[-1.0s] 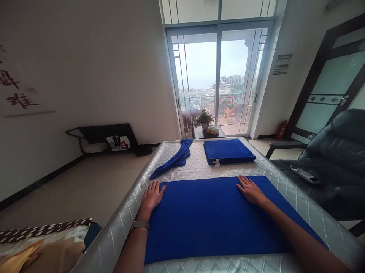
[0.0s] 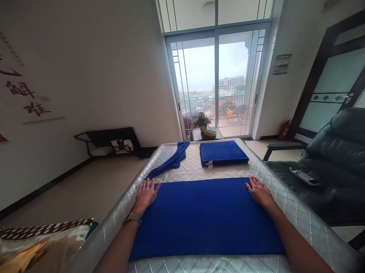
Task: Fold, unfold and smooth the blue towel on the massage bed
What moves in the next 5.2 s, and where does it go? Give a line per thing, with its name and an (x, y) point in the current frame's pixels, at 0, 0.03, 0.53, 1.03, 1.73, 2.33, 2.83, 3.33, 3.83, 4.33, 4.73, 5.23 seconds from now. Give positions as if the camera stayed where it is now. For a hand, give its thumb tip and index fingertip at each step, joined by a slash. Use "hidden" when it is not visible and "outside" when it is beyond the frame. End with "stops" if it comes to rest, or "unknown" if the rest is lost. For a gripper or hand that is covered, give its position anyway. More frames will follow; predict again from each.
left hand: (161, 186)/(154, 180) (163, 184)/(157, 178) (198, 189)/(195, 181) (171, 189)/(168, 182) unknown

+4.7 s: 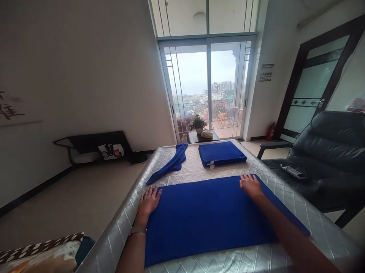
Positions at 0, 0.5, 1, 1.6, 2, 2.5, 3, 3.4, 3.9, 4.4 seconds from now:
left hand: (161, 191)/(156, 185) (161, 191)/(156, 186) (160, 192)/(156, 186) (160, 192)/(156, 186) (160, 192)/(156, 186) (160, 191)/(156, 186) (160, 192)/(156, 186) (160, 191)/(156, 186) (160, 190)/(157, 184) (209, 195)/(207, 184)
right hand: (240, 181)/(240, 176) (207, 188)/(208, 180) (244, 184)/(246, 176) (247, 182)/(249, 175) (248, 182)/(250, 175) unknown

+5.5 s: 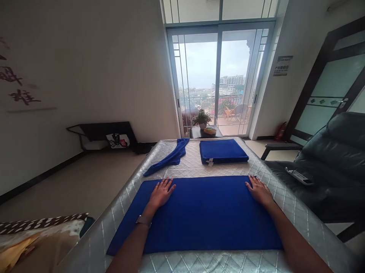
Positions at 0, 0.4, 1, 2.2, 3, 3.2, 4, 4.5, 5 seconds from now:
left hand: (175, 186)/(173, 178) (171, 186)/(166, 178) (166, 184)/(160, 178) unknown
right hand: (247, 183)/(250, 176) (247, 183)/(250, 176) (247, 183)/(250, 176) (237, 185)/(239, 177) stops

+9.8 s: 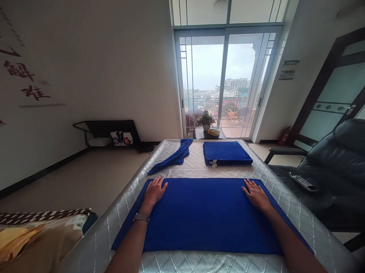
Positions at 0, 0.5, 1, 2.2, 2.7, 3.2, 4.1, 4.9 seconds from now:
left hand: (167, 183)/(164, 178) (167, 183)/(164, 178) (167, 183)/(164, 178) (183, 183)/(182, 177) (192, 188)/(190, 180) (157, 186)/(153, 179) stops
right hand: (243, 188)/(245, 180) (243, 189)/(245, 181) (243, 188)/(245, 181) (236, 186)/(235, 178) (218, 188)/(219, 180) (255, 189)/(258, 182) (212, 189)/(214, 181) (252, 187)/(255, 180)

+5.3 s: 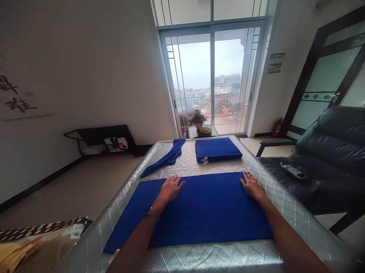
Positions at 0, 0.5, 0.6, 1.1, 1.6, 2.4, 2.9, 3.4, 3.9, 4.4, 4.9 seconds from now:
left hand: (184, 182)/(180, 176) (193, 185)/(191, 177) (182, 185)/(180, 178) (171, 184)/(168, 177) (171, 184)/(168, 177) (171, 184)/(168, 177) (171, 184)/(170, 177) (172, 184)/(170, 178) (172, 184)/(171, 178) (171, 185)/(170, 178) (201, 187)/(199, 178)
right hand: (241, 179)/(244, 173) (241, 180)/(244, 173) (241, 180)/(244, 173) (242, 180)/(245, 173) (242, 180)/(245, 173) (242, 180)/(245, 173) (242, 180)/(243, 173) (211, 186)/(211, 179) (201, 184)/(204, 176) (237, 179)/(239, 173) (237, 179)/(239, 172)

